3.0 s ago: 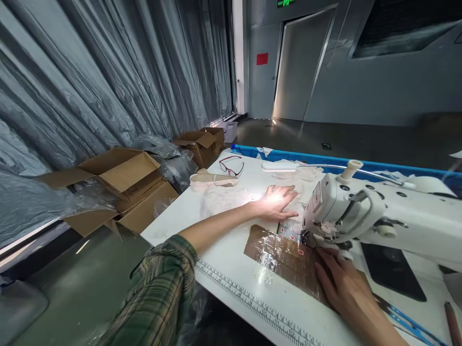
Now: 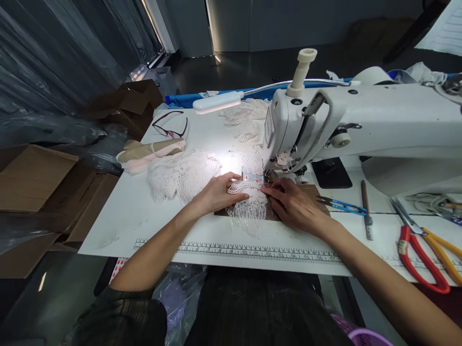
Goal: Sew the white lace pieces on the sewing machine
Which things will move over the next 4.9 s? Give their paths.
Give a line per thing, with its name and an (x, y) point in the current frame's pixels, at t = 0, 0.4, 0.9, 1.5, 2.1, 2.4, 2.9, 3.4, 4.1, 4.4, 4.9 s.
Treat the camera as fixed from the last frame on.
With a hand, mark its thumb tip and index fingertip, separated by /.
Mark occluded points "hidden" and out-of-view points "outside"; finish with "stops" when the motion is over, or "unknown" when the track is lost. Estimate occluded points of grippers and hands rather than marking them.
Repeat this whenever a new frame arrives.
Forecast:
white lace piece: (249, 202) (250, 202) (250, 202) (249, 205) (249, 205) (251, 209) (254, 199) (255, 199) (257, 202) (259, 198) (261, 192)
left hand: (249, 196)/(242, 181) (247, 200)/(243, 181) (250, 200)/(243, 182) (248, 196)/(243, 182) (246, 192)/(241, 181) (258, 203)/(259, 199) (262, 193)/(263, 183) (261, 193)/(265, 182) (263, 193)/(264, 193) (262, 199)/(264, 192) (264, 193)/(265, 182)
right hand: (271, 200)/(260, 192) (272, 198)/(260, 189) (275, 214)/(262, 208) (274, 215)/(261, 208) (274, 215)/(261, 209) (274, 215)/(260, 208) (275, 204)/(263, 195) (274, 204)/(262, 194) (275, 204)/(264, 194) (274, 202)/(263, 191) (274, 196)/(265, 185)

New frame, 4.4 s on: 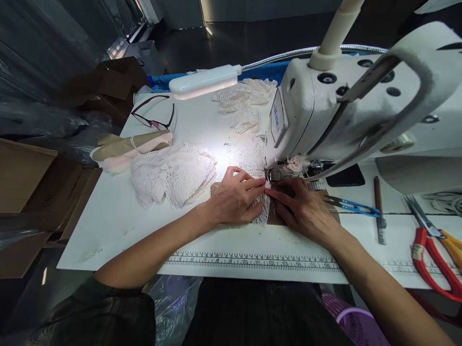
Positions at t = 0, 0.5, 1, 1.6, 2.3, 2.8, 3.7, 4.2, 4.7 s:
white lace piece: (260, 200) (263, 193) (257, 187) (266, 206) (267, 201) (265, 194) (262, 181) (257, 175) (253, 169)
left hand: (264, 203)/(266, 193) (266, 195)/(267, 182) (255, 170)/(256, 164) (266, 203)/(264, 206) (266, 206)/(269, 207) (264, 209)/(264, 209) (265, 217)/(263, 207) (265, 213)/(267, 194) (263, 208)/(266, 188)
right hand: (277, 204)/(265, 191) (278, 198)/(267, 185) (298, 208)/(282, 190) (272, 217)/(269, 204) (279, 225)/(265, 216) (282, 200)/(267, 190) (280, 198)/(266, 188) stops

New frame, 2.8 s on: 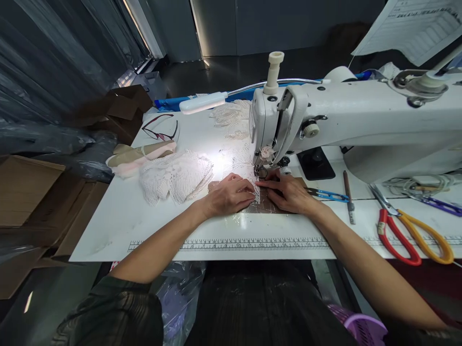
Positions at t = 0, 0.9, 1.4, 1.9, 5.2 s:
white lace piece: (252, 185) (250, 175) (246, 170) (243, 167) (241, 152)
left hand: (253, 199)/(254, 200) (254, 206)/(253, 199) (254, 203)/(256, 188) (252, 199)/(255, 183) (246, 193)/(245, 188)

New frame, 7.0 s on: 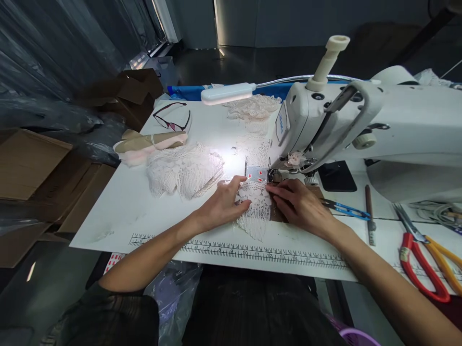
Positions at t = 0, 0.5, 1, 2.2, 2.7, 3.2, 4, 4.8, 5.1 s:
white lace piece: (254, 205) (253, 202) (254, 203) (260, 206) (260, 202) (261, 201) (263, 195) (261, 186) (262, 189)
left hand: (250, 202)/(248, 184) (250, 197)/(244, 179) (254, 199)/(247, 181) (264, 205)/(265, 191) (265, 194)/(267, 183) (264, 194)/(269, 183) (265, 199)/(268, 192) (264, 178)/(263, 173) (263, 183)/(265, 181)
right hand: (278, 197)/(267, 188) (276, 197)/(264, 185) (277, 198)/(265, 183) (280, 212)/(264, 207) (277, 206)/(265, 196) (278, 205)/(266, 196) (279, 202)/(267, 191) (279, 198)/(268, 187) (292, 196)/(278, 186)

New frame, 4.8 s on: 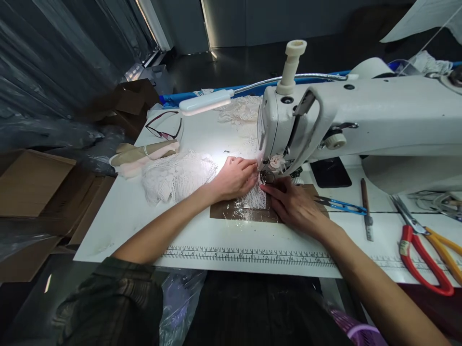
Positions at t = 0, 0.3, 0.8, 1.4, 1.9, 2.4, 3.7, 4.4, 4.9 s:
white lace piece: (254, 188) (255, 191) (256, 191) (257, 191) (259, 192) (258, 191) (254, 181) (249, 173) (248, 167)
left hand: (256, 180)/(256, 175) (254, 186)/(257, 183) (259, 197)/(257, 199) (255, 196)/(258, 197) (258, 202)/(259, 202) (257, 203)/(257, 205) (257, 210)/(258, 197) (257, 207)/(259, 188) (258, 205)/(260, 183)
right hand: (272, 199)/(261, 189) (284, 196)/(270, 187) (263, 208)/(261, 200) (270, 208)/(256, 201) (275, 207)/(260, 199) (274, 201)/(261, 191) (273, 197)/(260, 187) (272, 197)/(261, 185) (280, 191)/(271, 188)

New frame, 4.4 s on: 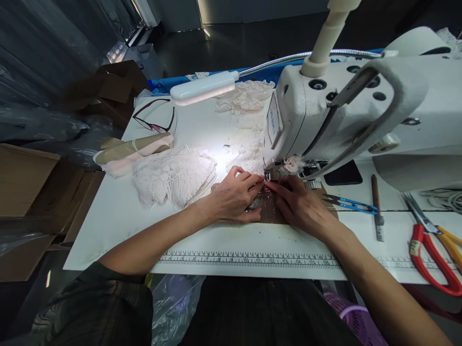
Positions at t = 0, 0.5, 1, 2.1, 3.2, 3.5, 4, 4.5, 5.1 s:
white lace piece: (253, 172) (252, 164) (252, 160) (252, 154) stops
white lace piece: hidden hidden hidden (182, 182) (260, 255) (272, 267) (268, 277) (273, 203) (267, 205)
white lace piece: hidden hidden hidden hidden (201, 220) (200, 207) (173, 183) (184, 180) (184, 180)
left hand: (262, 208)/(263, 187) (263, 206)/(264, 182) (263, 205)/(263, 180) (190, 159)/(186, 163) (253, 241)/(241, 247) (233, 210)/(231, 205) (221, 187)/(223, 168) (251, 190)/(248, 177) (264, 227)/(262, 197)
right hand: (278, 197)/(265, 184) (287, 191)/(276, 186) (284, 190)/(280, 178) (283, 205)/(275, 186) (271, 256)/(256, 211) (277, 293)/(279, 289) (267, 284)/(266, 280) (288, 195)/(285, 194) (279, 201)/(283, 196)

